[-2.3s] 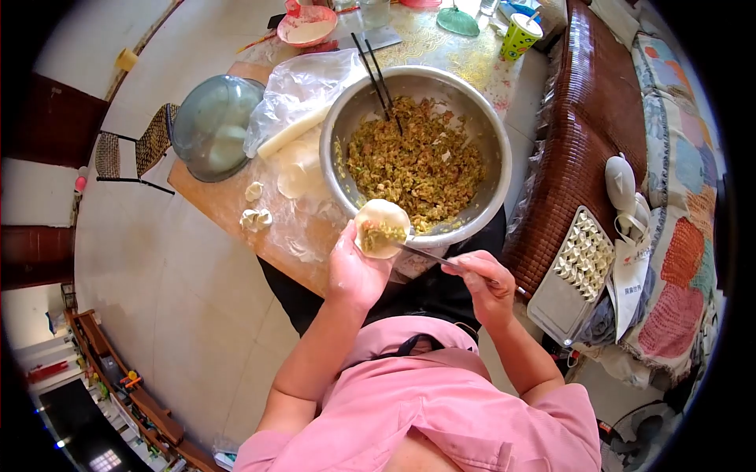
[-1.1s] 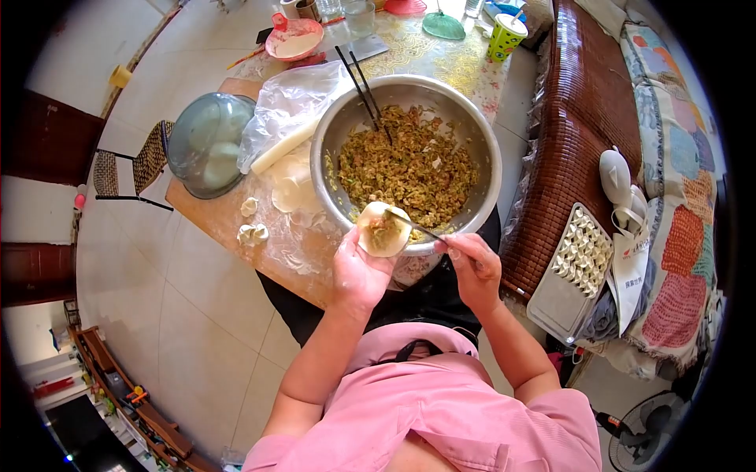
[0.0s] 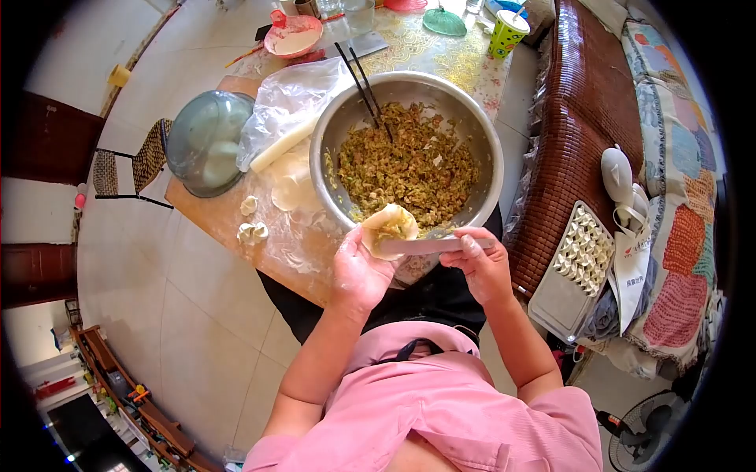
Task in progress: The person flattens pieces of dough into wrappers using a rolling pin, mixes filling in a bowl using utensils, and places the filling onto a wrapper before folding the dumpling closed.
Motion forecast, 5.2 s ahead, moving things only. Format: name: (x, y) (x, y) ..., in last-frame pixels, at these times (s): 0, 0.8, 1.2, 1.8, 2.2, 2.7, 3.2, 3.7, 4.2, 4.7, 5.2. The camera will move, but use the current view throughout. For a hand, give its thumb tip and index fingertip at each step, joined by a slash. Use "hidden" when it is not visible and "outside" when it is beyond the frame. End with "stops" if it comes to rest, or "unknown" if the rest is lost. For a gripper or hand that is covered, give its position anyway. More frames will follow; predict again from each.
flat metal filling spatula: (425, 245) (454, 204) (437, 222) (422, 254) (420, 271) (414, 273) (445, 212) (425, 228) (445, 210) (427, 241) (418, 213)
round dumpling wrapper with filling: (389, 231) (379, 233) (345, 256) (387, 264) (383, 269) (382, 268) (379, 245) (384, 242) (384, 243) (382, 250) (386, 254)
left hand: (358, 225)/(385, 208) (356, 224)/(373, 213) (315, 248)/(336, 236) (361, 246)/(384, 235) (356, 251)/(381, 241) (353, 250)/(384, 243) (353, 232)/(377, 219) (359, 231)/(380, 213) (356, 229)/(379, 213) (362, 235)/(381, 221) (367, 234)/(385, 222)
right hand: (471, 239)/(458, 231) (483, 213)/(475, 205) (452, 223)/(447, 215) (448, 267)/(442, 259) (444, 289)/(441, 280) (453, 263)/(443, 256) (486, 225)/(478, 214) (473, 235)/(464, 223) (477, 228)/(471, 217) (417, 254)/(418, 224) (412, 273)/(402, 254)

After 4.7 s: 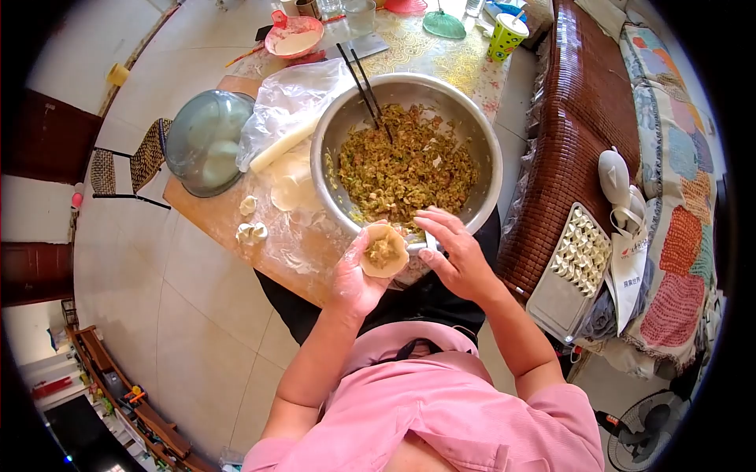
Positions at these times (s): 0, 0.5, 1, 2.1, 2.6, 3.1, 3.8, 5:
flat metal filling spatula: (430, 240) (428, 198) stops
round dumpling wrapper with filling: (383, 250) (387, 253) (384, 244) (396, 232) (399, 233) (410, 242) (410, 252) (402, 283)
left hand: (363, 234)/(382, 221) (368, 233)/(386, 222) (361, 227)/(380, 213) (384, 243)/(387, 226) (390, 243)/(396, 223) (390, 246)/(403, 230) (417, 262)/(407, 226) (372, 313)/(391, 263)
right hand: (418, 254)/(419, 224) (413, 272)/(404, 254) (412, 261)/(411, 253) (398, 256)/(399, 252) (412, 244)/(396, 238) (412, 252)/(397, 227) (419, 246)/(397, 235) (421, 300)/(426, 247)

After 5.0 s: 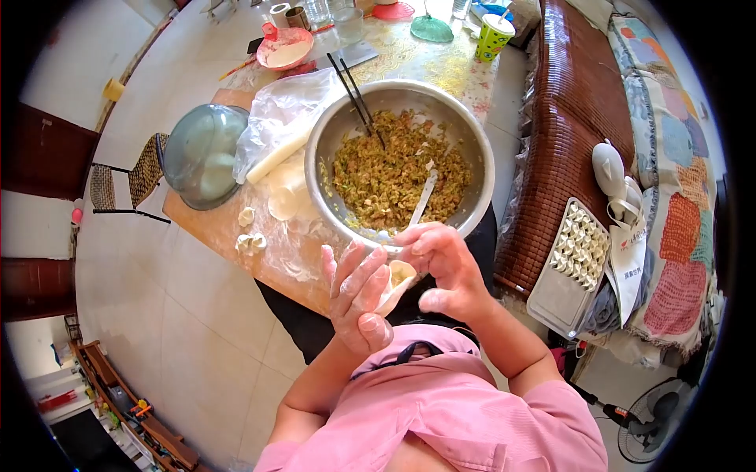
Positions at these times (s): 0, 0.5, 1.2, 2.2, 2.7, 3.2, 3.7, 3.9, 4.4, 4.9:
flat metal filling spatula: (423, 201) (423, 201) (423, 201) (423, 201) (423, 201) (423, 201) (422, 200) (424, 202) (424, 188) (415, 220)
round dumpling wrapper with filling: (396, 284) (422, 298) (396, 298) (350, 291) (335, 291) (265, 257) hidden hidden hidden (274, 254)
left hand: (367, 314)/(383, 265) (397, 290)/(413, 250) (385, 292)/(408, 254) (342, 272)/(362, 255) (357, 297)/(348, 257) (277, 255)/(265, 248) (281, 223)/(275, 212) (281, 203)/(276, 188) (280, 201)/(272, 194) (280, 210)/(274, 207)
right hand: (414, 300)/(417, 249) (414, 338)/(390, 288) (394, 297)/(385, 301) (353, 279)/(350, 288) (352, 305)/(338, 278) (380, 292)/(370, 267) (426, 218)/(422, 216) (419, 213)/(417, 214) (428, 199)/(427, 199) (424, 218)/(416, 214)

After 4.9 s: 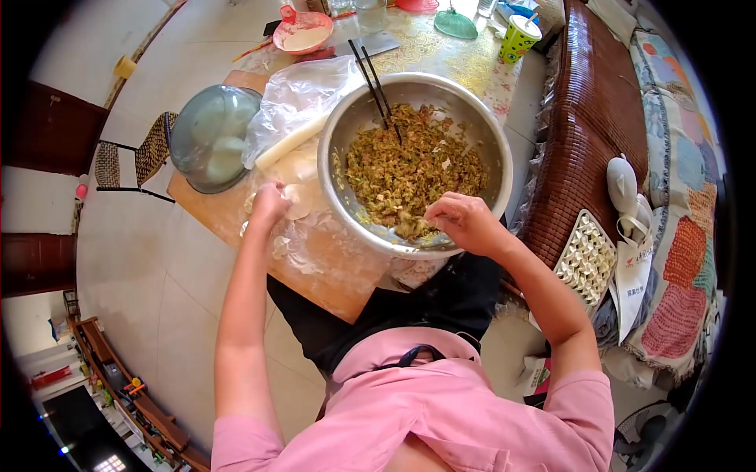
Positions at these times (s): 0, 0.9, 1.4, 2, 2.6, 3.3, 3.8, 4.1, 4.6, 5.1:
flat metal filling spatula: (428, 221) (438, 218) (442, 230) (418, 277) (435, 255) (405, 258) (401, 277) (451, 259) (437, 266) (433, 278)
round dumpling wrapper: (295, 201) (374, 273) (392, 268) (387, 264) (390, 264) (381, 265) (376, 267) (393, 271) (401, 272) (391, 279)
left hand: (289, 199)/(282, 195) (359, 261)/(368, 254) (372, 250)/(388, 241) (362, 245)/(385, 233) (365, 247)/(387, 235) (354, 250)/(380, 238) (351, 251)/(375, 239) (367, 252)/(388, 242) (375, 254)/(396, 244) (355, 260)/(392, 253)
right hand: (439, 220)/(431, 216) (449, 219)/(441, 213) (455, 229)/(447, 226) (445, 305)/(438, 301) (464, 283)/(458, 273) (437, 286)/(427, 277) (430, 302)/(419, 295) (472, 284)/(468, 273) (466, 292)/(461, 283) (479, 276)/(467, 265)

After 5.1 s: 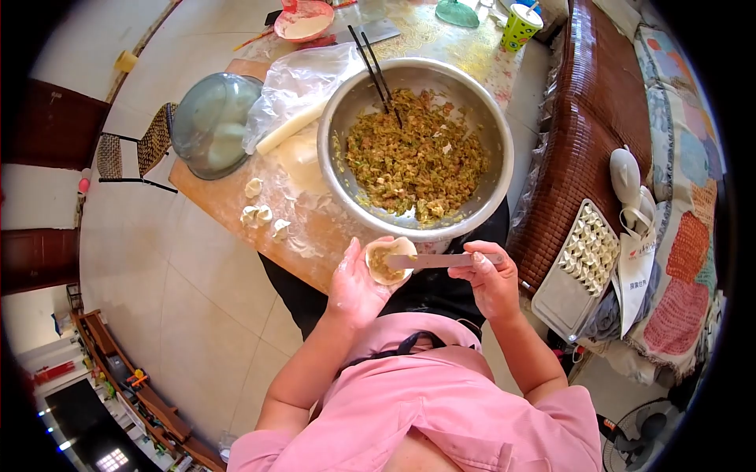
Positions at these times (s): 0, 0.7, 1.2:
flat metal filling spatula: (432, 261) (436, 226) (437, 215)
round dumpling wrapper: (390, 260) (392, 235) (394, 212)
left hand: (354, 240)/(391, 234) (355, 215)/(392, 207) (358, 191)/(392, 185)
right hand: (479, 257)/(466, 246) (478, 220)/(466, 210) (480, 225)/(473, 211)

